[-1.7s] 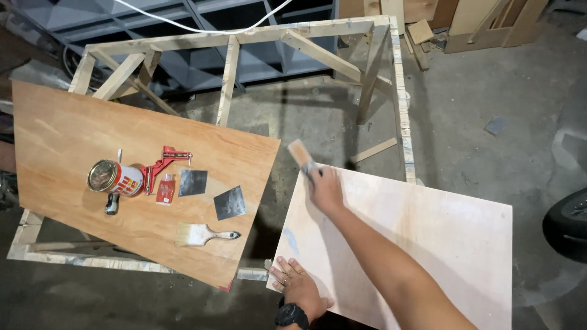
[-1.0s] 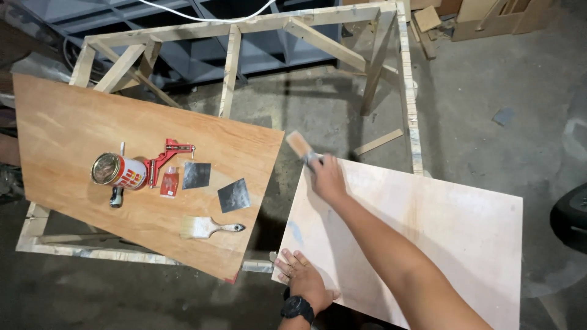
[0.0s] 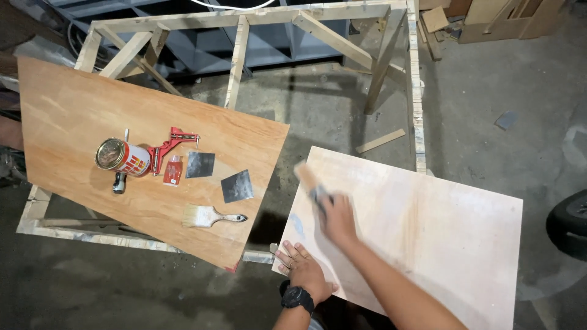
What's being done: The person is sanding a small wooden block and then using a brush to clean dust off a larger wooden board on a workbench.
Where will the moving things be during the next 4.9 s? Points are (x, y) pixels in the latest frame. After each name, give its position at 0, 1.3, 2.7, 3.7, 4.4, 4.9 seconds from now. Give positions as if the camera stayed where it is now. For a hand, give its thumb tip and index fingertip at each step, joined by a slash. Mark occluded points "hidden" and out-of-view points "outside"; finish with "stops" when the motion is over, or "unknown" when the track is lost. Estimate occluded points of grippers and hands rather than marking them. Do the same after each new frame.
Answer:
wooden block wrapped in sandpaper: (314, 187) (336, 150) (356, 147) (333, 246) (335, 244) (356, 194)
right hand: (319, 204)/(317, 190) (338, 175)/(338, 165) (355, 172)/(358, 164) (350, 266)/(341, 250) (351, 257)/(349, 254) (363, 219)/(364, 208)

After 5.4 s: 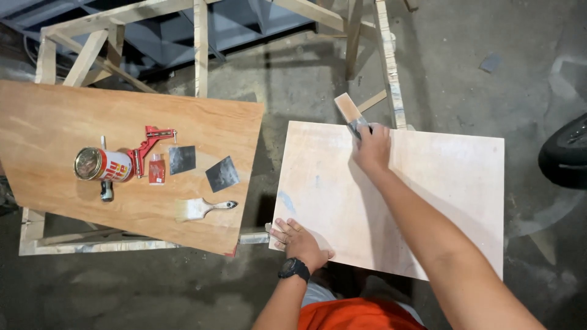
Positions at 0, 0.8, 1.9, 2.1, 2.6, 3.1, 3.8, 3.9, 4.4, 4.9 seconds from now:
wooden block wrapped in sandpaper: (355, 119) (356, 132) (361, 162) (367, 118) (355, 171) (353, 217) (366, 211) (371, 197) (372, 196) (402, 122)
right hand: (359, 143)/(358, 133) (364, 152)/(360, 147) (372, 183)/(365, 169) (370, 143)/(368, 135) (367, 181)/(372, 188) (370, 235)/(359, 219) (380, 231)/(372, 214) (389, 217)/(382, 201) (386, 215)/(380, 199) (404, 148)/(405, 138)

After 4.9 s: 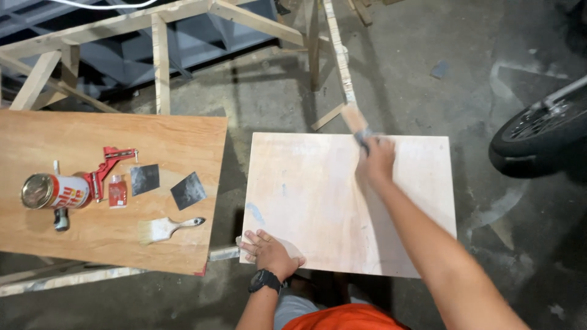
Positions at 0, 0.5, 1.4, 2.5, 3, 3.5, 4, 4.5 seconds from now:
wooden block wrapped in sandpaper: (360, 130) (367, 141) (364, 130) (379, 214) (375, 175) (391, 124) (380, 202) (390, 194)
left hand: (306, 263)/(257, 232) (306, 261)/(257, 232) (340, 235)/(284, 210) stops
right hand: (365, 154)/(365, 144) (375, 167)/(370, 153) (370, 154)/(366, 143) (389, 236)/(385, 219) (385, 198)/(380, 178) (394, 147)/(391, 137) (391, 222)/(386, 206) (399, 215)/(395, 198)

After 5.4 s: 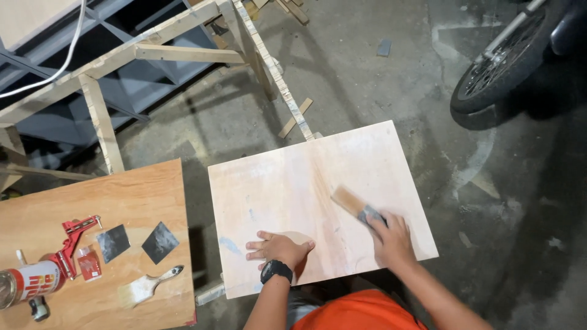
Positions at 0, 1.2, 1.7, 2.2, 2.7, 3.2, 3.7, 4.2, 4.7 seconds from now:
wooden block wrapped in sandpaper: (360, 209) (366, 167) (366, 115) (372, 187) (378, 193) (379, 110) (385, 169) (385, 188) (379, 107)
right hand: (375, 226)/(367, 212) (374, 188)/(370, 173) (372, 139)/(369, 132) (383, 208)/(378, 193) (387, 212)/(383, 197) (381, 136)/(380, 124) (392, 191)/(388, 178) (392, 209)/(388, 195) (382, 133)/(380, 123)

